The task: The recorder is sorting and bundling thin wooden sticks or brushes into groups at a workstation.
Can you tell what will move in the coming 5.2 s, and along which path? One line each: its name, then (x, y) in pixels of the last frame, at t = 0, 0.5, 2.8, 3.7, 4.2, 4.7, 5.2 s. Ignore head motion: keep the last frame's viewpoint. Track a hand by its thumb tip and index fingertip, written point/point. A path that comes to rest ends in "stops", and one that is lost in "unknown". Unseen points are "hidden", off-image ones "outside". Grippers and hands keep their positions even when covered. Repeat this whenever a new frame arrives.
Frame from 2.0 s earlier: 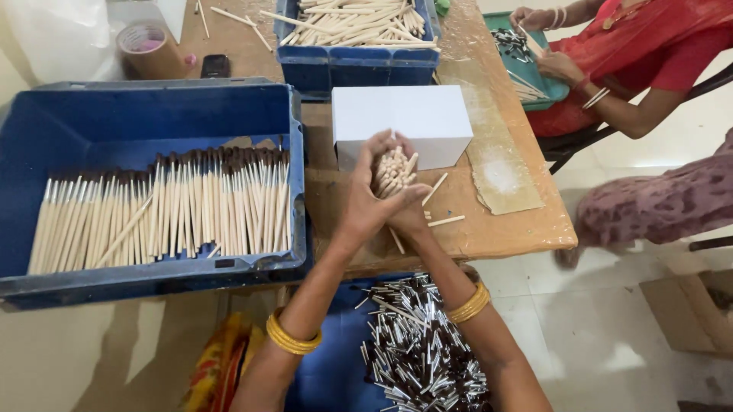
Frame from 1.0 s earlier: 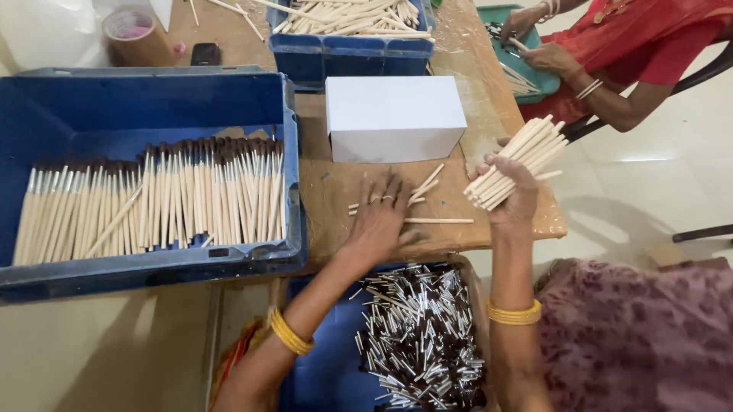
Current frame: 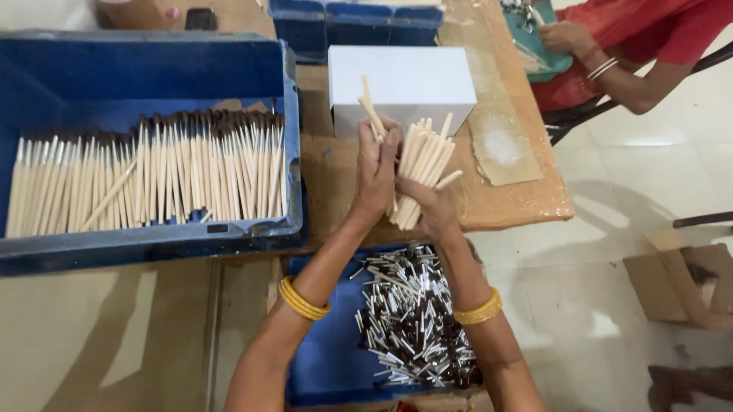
bundle of wooden sticks: (421, 169) (418, 178) (396, 178) (403, 162) (404, 166) (372, 297) (345, 332)
small bunch of wooden sticks: (373, 118) (287, 100) hidden hidden hidden hidden hidden
left hand: (394, 133)/(397, 128) (335, 110)/(337, 93) (415, 189)/(418, 152) (387, 288)/(394, 279) (380, 172)/(390, 159) (367, 314)/(367, 280) (358, 322)/(351, 309)
right hand: (401, 184)/(400, 166) (398, 201)/(403, 174) (390, 184)/(411, 155) (379, 183)/(391, 165) (389, 191)/(391, 168) (377, 318)/(358, 299) (350, 383)/(347, 359)

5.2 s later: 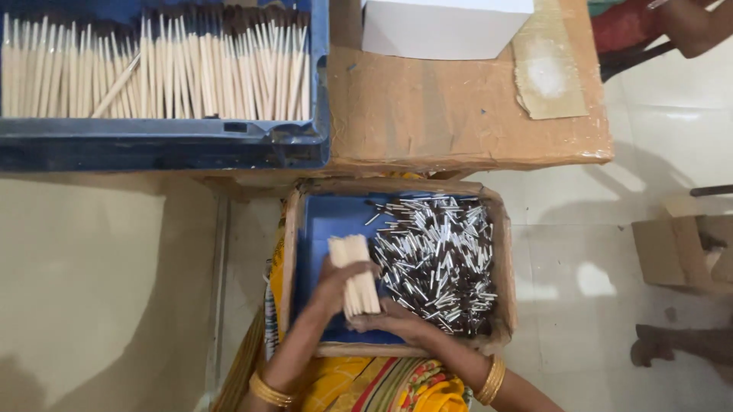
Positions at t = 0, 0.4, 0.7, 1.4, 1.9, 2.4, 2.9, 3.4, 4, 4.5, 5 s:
bundle of wooden sticks: (355, 276) (339, 303) (348, 300) (348, 290) (351, 289) (354, 289) (354, 287) (350, 281) (351, 284) (350, 283) (354, 292)
bundle of wooden sticks: hidden hidden hidden hidden (386, 284) (399, 281) (399, 299) (390, 316) (391, 295) (390, 314) (395, 280)
left hand: (370, 267)/(363, 254) (352, 295)/(350, 285) (362, 301)/(361, 281) (364, 292)/(365, 269) (367, 290)/(365, 270) (370, 289)/(367, 271) (365, 285)/(356, 264) (365, 279)/(361, 259) (368, 280)/(358, 262) (367, 280)/(363, 263) (369, 293)/(369, 274)
right hand: (358, 324)/(355, 302) (374, 284)/(357, 265) (418, 314)/(400, 280) (369, 281)/(366, 276) (390, 267)/(381, 272) (392, 269)/(386, 272) (381, 301)/(371, 287) (377, 304)/(372, 290) (385, 287)/(381, 281) (379, 302)/(376, 293) (379, 283)/(380, 277)

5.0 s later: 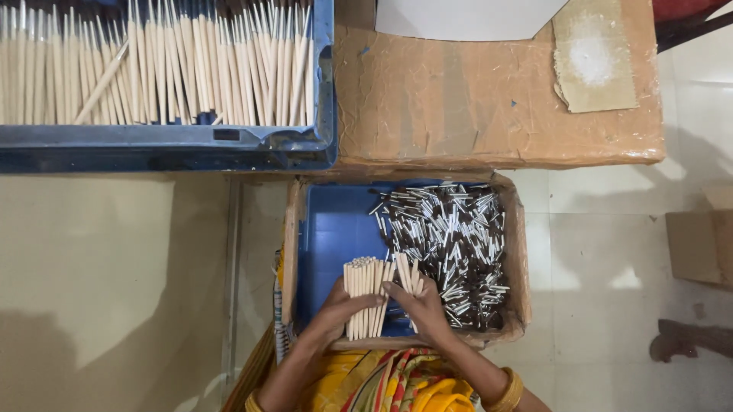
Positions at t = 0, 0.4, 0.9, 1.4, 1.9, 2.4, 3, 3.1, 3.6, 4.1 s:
bundle of wooden sticks: (409, 286) (401, 292) (406, 293) (413, 292) (395, 318) (397, 318) (394, 315) (397, 317) (404, 288) (422, 286)
right hand: (391, 288)/(393, 281) (385, 292)/(383, 291) (402, 285)/(399, 290) (403, 279)/(398, 284) (389, 316)/(375, 300) (393, 317)/(378, 302) (396, 316)/(379, 305) (397, 316)/(382, 306) (382, 290)/(394, 280) (409, 277)/(408, 272)

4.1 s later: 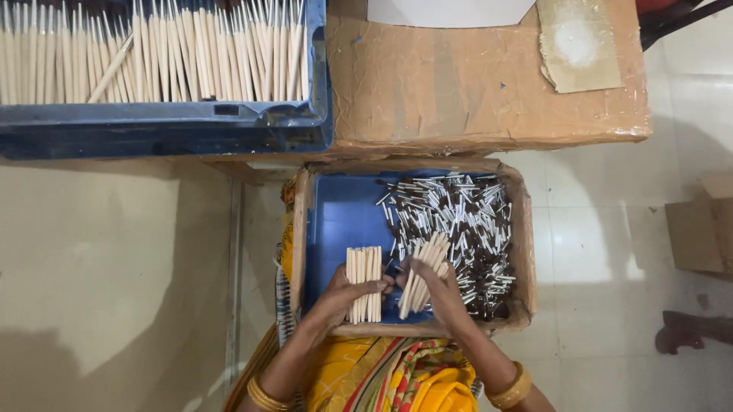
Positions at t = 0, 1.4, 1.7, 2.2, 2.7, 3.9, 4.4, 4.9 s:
bundle of wooden sticks: (364, 284) (364, 296) (365, 297) (367, 298) (361, 295) (382, 271) (379, 298) (373, 303)
bundle of wooden sticks: (423, 275) (408, 281) (411, 296) (412, 301) (390, 336) (411, 327) (407, 336) (418, 337)
left hand: (383, 285)/(375, 267) (384, 295)/(380, 279) (381, 296)/(360, 281) (381, 292)/(375, 279) (373, 295)/(376, 278) (385, 299)/(396, 284) (389, 312)/(397, 284) (389, 314)/(396, 284)
right hand: (410, 266)/(408, 262) (398, 273)/(405, 270) (401, 295)/(403, 288) (400, 318)/(402, 298) (401, 330)/(379, 311) (412, 338)/(402, 312) (416, 327)/(401, 309) (409, 325)/(406, 301)

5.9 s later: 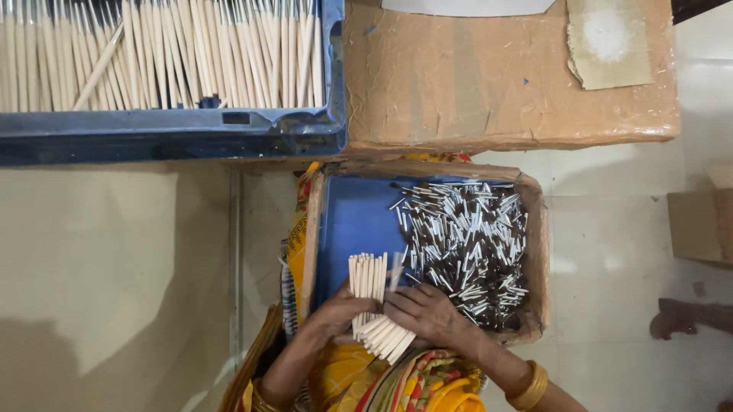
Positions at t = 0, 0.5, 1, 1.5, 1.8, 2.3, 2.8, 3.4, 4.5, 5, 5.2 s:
bundle of wooden sticks: (389, 331) (419, 280) (422, 282) (410, 315) (397, 325) (442, 285) (427, 282) (411, 327) (408, 326) (412, 324) (427, 274)
left hand: (376, 309)/(388, 267) (395, 299)/(396, 272) (394, 298)/(393, 268) (383, 305)/(395, 278) (381, 307)/(392, 277) (393, 293)/(405, 263) (398, 297)/(398, 267) (396, 301)/(408, 271) (385, 296)/(407, 271) (392, 291)/(406, 263) (392, 287)/(401, 258)
right hand: (397, 324)/(390, 303) (398, 288)/(399, 276) (402, 290)/(403, 272) (405, 317)/(402, 294) (413, 327)/(393, 298) (416, 293)/(419, 272) (407, 292)/(405, 272) (407, 328)/(408, 298) (401, 325)/(403, 294) (410, 309)/(407, 287) (405, 285)/(409, 264)

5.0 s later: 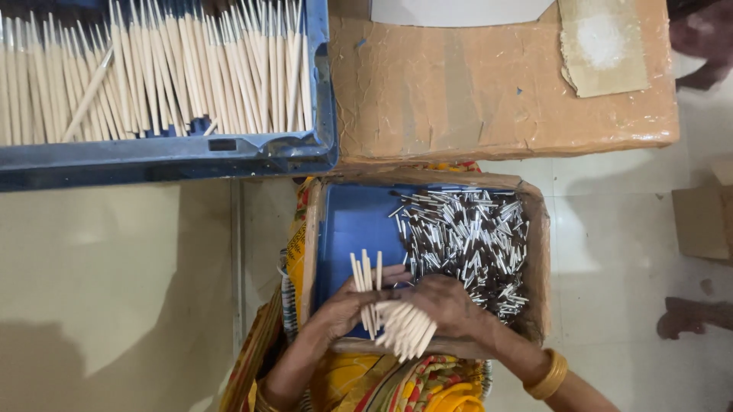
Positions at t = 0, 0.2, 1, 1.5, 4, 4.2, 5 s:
bundle of wooden sticks: (407, 327) (422, 278) (403, 316) (412, 296) hidden (495, 181) (552, 114)
left hand: (386, 295)/(400, 267) (387, 290)/(396, 261) (388, 295)/(404, 264) (398, 277)/(411, 254) unknown
right hand: (405, 313)/(401, 290) (400, 288)/(404, 267) (399, 302)/(399, 281) (390, 297)/(392, 272) (728, 325)/outside (694, 186)/outside (516, 121)/(543, 102)

